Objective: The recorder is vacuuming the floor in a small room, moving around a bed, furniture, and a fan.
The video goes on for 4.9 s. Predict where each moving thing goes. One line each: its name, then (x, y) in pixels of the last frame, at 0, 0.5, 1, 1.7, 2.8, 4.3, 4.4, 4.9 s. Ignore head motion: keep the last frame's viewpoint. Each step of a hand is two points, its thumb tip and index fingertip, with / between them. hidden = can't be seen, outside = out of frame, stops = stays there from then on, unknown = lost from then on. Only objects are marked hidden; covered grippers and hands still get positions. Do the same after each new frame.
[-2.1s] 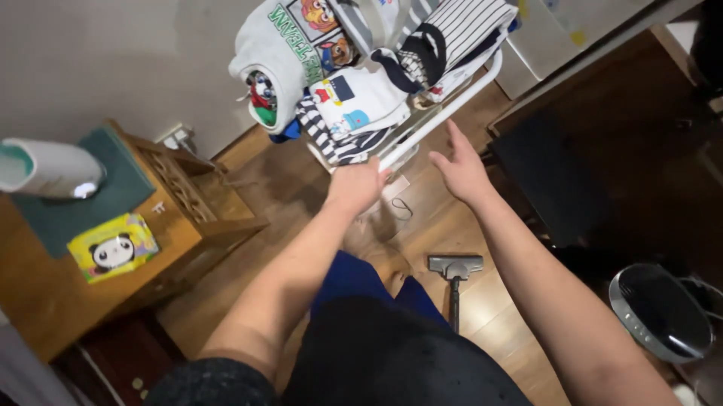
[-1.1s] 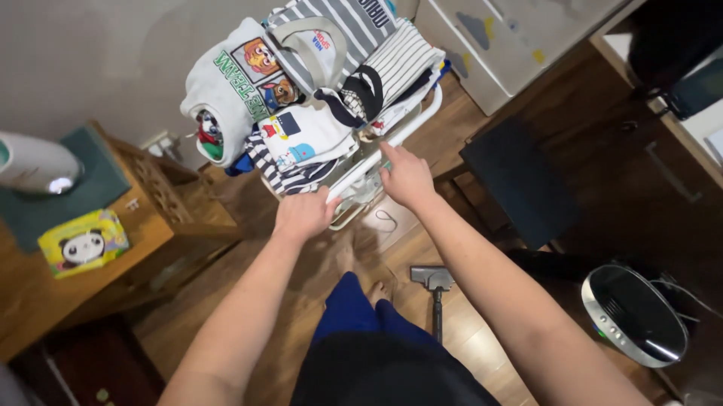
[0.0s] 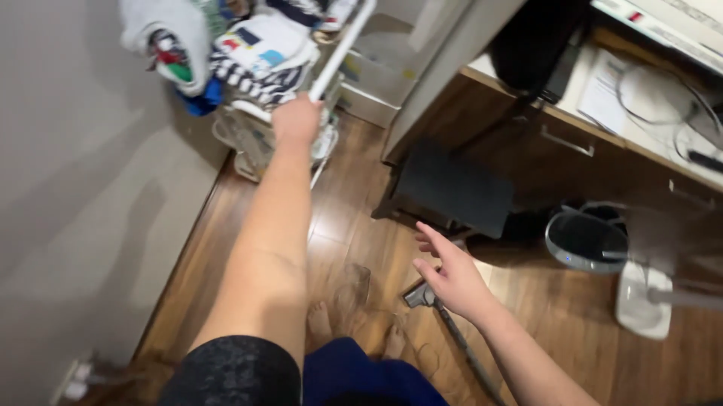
white tiered rolling cart piled with clothes: (275, 90) (282, 110) stops
black corded stick vacuum cleaner: (472, 363) (472, 363) (472, 363) (472, 363) (474, 384) (535, 350) (534, 341) (503, 295)
left hand: (320, 101)/(305, 104) (390, 270)/(398, 245) outside outside outside outside outside (631, 355)/(628, 346)
right hand: (416, 263)/(420, 223) (480, 347)/(497, 314) outside outside outside outside outside outside

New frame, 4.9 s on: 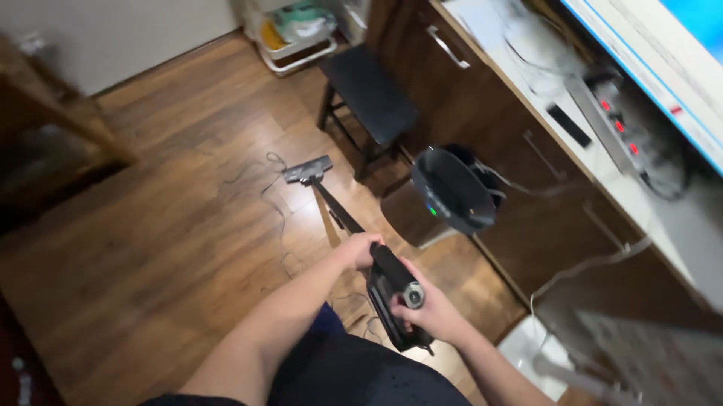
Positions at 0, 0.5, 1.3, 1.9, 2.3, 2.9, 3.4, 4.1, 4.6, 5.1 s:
black corded stick vacuum cleaner: (355, 229) (331, 162) (265, 69) (247, 52) (237, 74) (261, 164) (275, 203) (166, 103) (132, 96) (201, 139)
left hand: (378, 256)/(381, 249) (326, 182)/(325, 155) (242, 150)/(232, 133) (203, 103)/(200, 88) (177, 63)/(181, 44) (243, 177)/(260, 164) (252, 216)/(270, 197) (120, 81)/(120, 56) (80, 69)/(90, 54) (178, 134)/(188, 108)
right hand: (396, 313)/(399, 257) (352, 196)/(344, 154) (268, 44)/(259, 12) (236, 22)/outside (192, 49)/(205, 21) (214, 179)/(225, 138) (232, 248)/(235, 193) (62, 43)/(19, 26) (8, 47)/(13, 3) (122, 111)/(108, 70)

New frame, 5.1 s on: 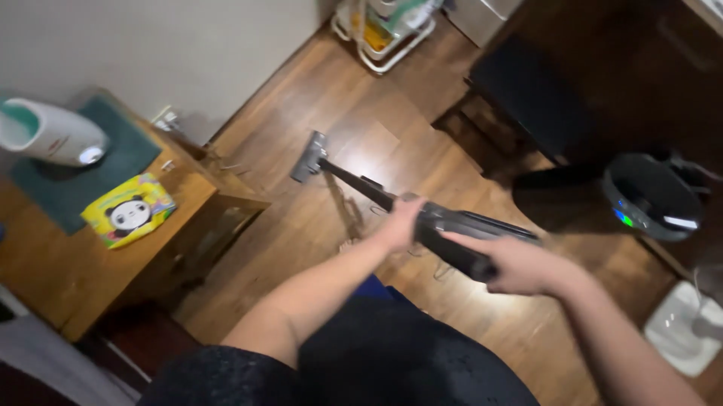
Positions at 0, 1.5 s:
black corded stick vacuum cleaner: (386, 201) (329, 98)
left hand: (420, 230)/(428, 202) (331, 169)/(325, 141)
right hand: (491, 285)/(436, 228) (367, 166)/(340, 113)

